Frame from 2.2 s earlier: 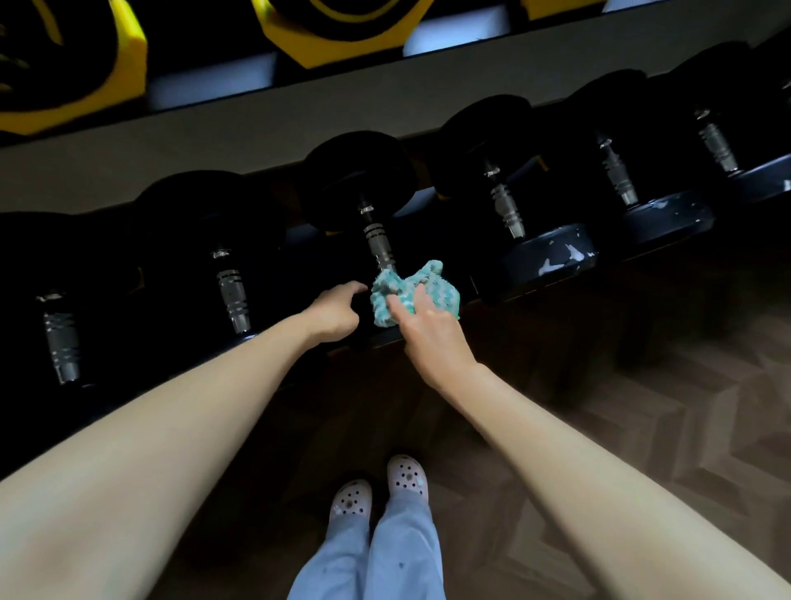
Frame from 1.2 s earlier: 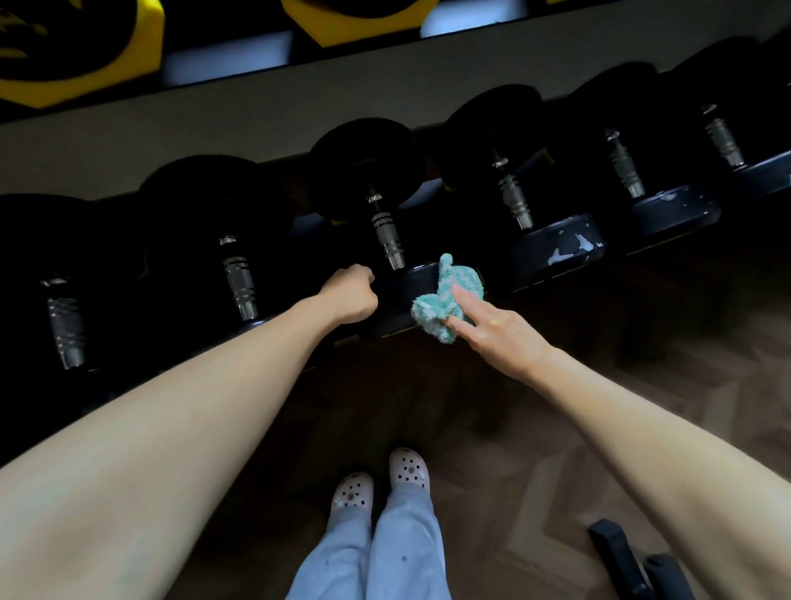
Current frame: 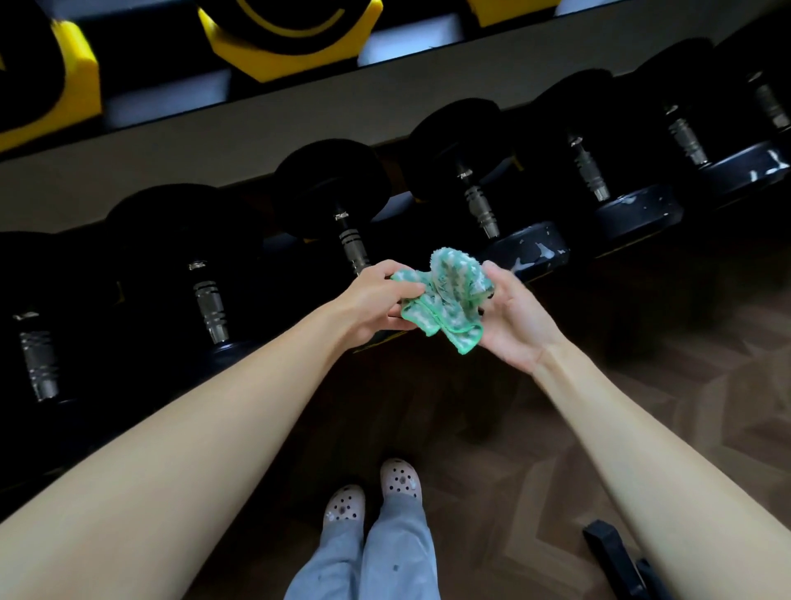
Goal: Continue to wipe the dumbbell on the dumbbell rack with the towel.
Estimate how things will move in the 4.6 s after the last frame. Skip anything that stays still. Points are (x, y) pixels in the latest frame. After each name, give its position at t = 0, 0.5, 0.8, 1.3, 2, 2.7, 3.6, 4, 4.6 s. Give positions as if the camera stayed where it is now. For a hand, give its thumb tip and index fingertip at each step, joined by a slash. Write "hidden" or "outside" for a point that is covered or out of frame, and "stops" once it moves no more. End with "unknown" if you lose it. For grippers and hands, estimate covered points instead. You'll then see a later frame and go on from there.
green and white towel: (447, 297) (460, 303) (459, 293) (448, 289) (394, 333) (401, 298) (324, 229) (343, 283) (387, 214)
left hand: (421, 290)/(422, 280) (438, 286)/(434, 270) (439, 252)/(441, 240) (340, 283)/(343, 284) (315, 309)/(335, 288) (314, 298)/(336, 294) (305, 289)/(328, 296) stops
right hand: (477, 272)/(448, 272) (471, 296)/(444, 281) (444, 303)/(439, 278) (455, 298)/(458, 283) (399, 337)/(393, 312) (406, 312)/(405, 292) (337, 221)/(313, 207) (350, 270)/(332, 276) (395, 215)/(374, 198)

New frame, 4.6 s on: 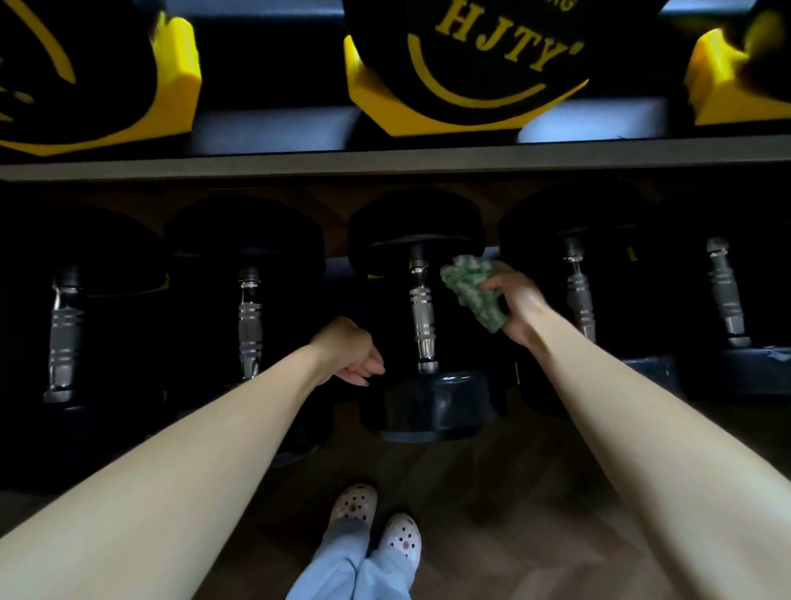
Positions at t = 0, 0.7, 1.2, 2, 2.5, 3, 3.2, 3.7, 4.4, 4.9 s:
green and white towel: (475, 289) (418, 353) (433, 377) outside (745, 400) (670, 384) (679, 384) (635, 367) (661, 410) (737, 400)
left hand: (359, 351)/(382, 364) (355, 358)/(374, 356) (345, 327)/(370, 323) (781, 375)/outside (577, 370)/(586, 329) (543, 373)/(562, 351) (550, 372)/(564, 352) (549, 377)/(568, 353) (558, 382)/(570, 351) (583, 380)/(585, 353)
right hand: (484, 292)/(466, 268) (426, 356)/(422, 358) (445, 368)/(409, 362) outside/(777, 362) (765, 404)/(752, 376) (690, 382)/(667, 357) (699, 377)/(671, 353) (645, 379)/(632, 344) (680, 452)/(660, 444) (756, 394)/(736, 378)

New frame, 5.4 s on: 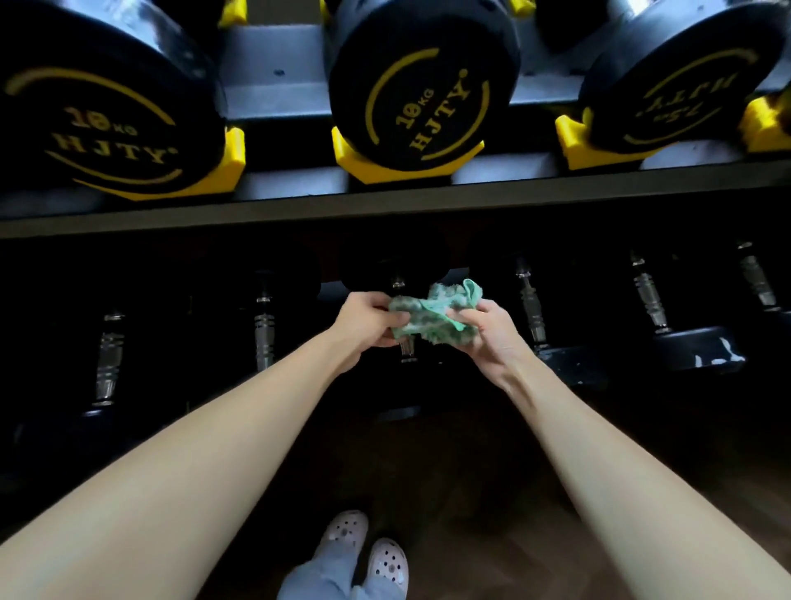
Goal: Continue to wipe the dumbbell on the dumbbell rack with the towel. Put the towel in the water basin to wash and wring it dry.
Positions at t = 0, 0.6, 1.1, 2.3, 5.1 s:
green and white towel: (436, 313) (407, 292) (407, 295) (411, 348) outside
left hand: (409, 315)/(407, 310) (371, 292)/(375, 292) (385, 309)/(398, 311) (384, 350)/(384, 354) outside
right hand: (443, 317)/(448, 299) (430, 290)/(433, 282) (423, 298)/(417, 288) (434, 355)/(423, 356) outside

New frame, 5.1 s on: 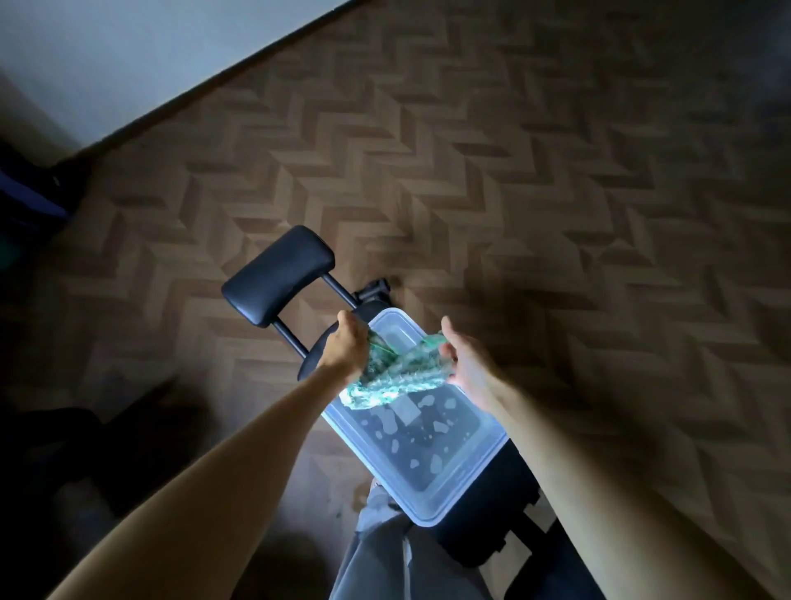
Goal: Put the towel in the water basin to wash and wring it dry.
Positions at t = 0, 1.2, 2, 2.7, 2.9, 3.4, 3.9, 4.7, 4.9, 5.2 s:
green and white towel: (398, 370) (407, 405) (400, 396) (395, 394) (391, 406) (391, 404) (398, 399) (401, 388) (397, 392) (406, 390)
left hand: (354, 321)/(356, 330) (369, 396)/(354, 395) (379, 377)/(378, 381) (388, 355)/(396, 378) (389, 374)/(392, 386) (363, 370)/(359, 376) (385, 370)/(385, 372) unknown
right hand: (434, 320)/(427, 335) (438, 401)/(448, 406) (426, 375)/(429, 385) (404, 385)/(390, 385) (411, 393)/(396, 391) (405, 373)/(406, 388) (406, 375)/(399, 382) (411, 364)/(397, 371) (399, 367)/(387, 373) (399, 362)/(398, 367)

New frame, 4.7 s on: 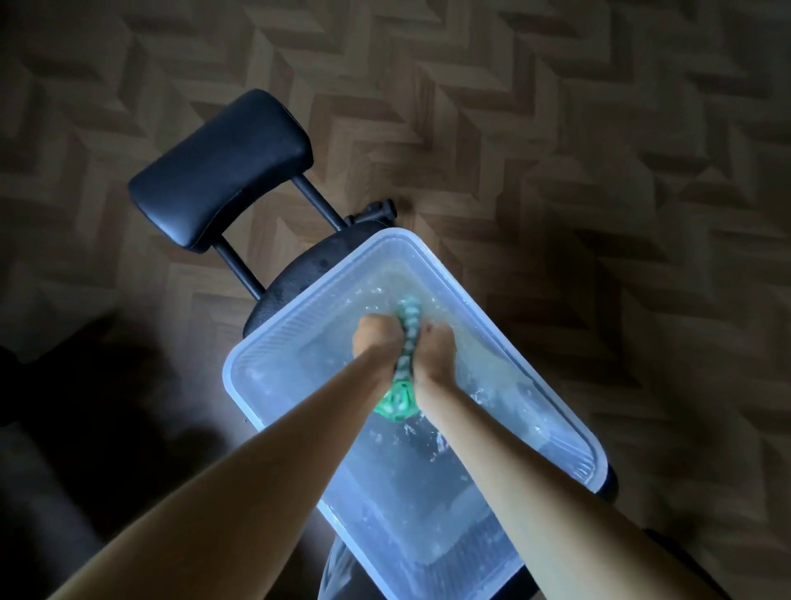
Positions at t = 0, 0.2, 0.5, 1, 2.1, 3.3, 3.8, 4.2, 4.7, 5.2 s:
green and white towel: (403, 367) (397, 371) (411, 371) (393, 388) (395, 397) (406, 394) (411, 396) (418, 392) (421, 411) (423, 426)
right hand: (422, 328)/(399, 340) (403, 332)/(382, 342) (404, 324)/(402, 335) (392, 343)/(392, 361) (399, 345)/(383, 371) (413, 376)/(413, 416) (413, 372)/(403, 390) unknown

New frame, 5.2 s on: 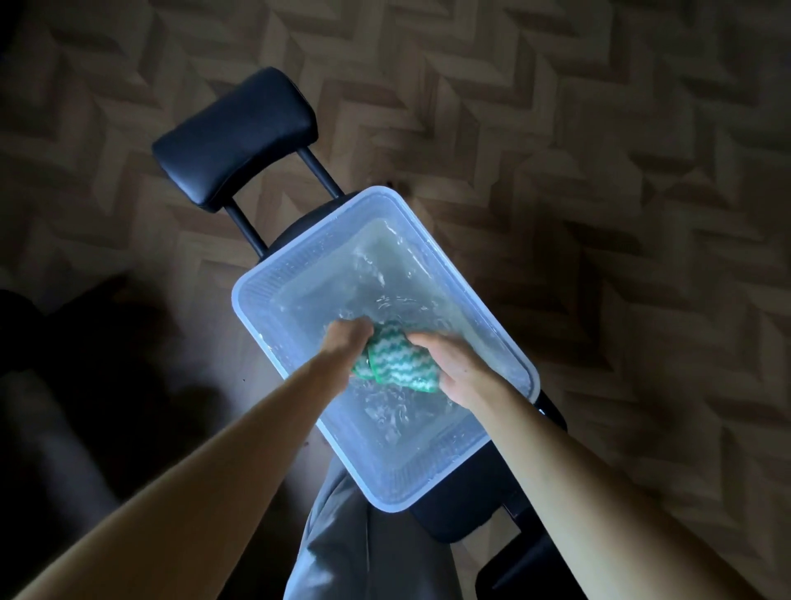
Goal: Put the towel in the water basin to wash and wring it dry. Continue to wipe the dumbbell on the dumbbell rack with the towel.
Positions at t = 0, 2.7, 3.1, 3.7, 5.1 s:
green and white towel: (397, 360) (407, 315) (391, 333) (174, 254) hidden
right hand: (399, 341)/(399, 341) (433, 341)/(409, 307) (383, 317)/(395, 295) (161, 330)/(153, 259) unknown

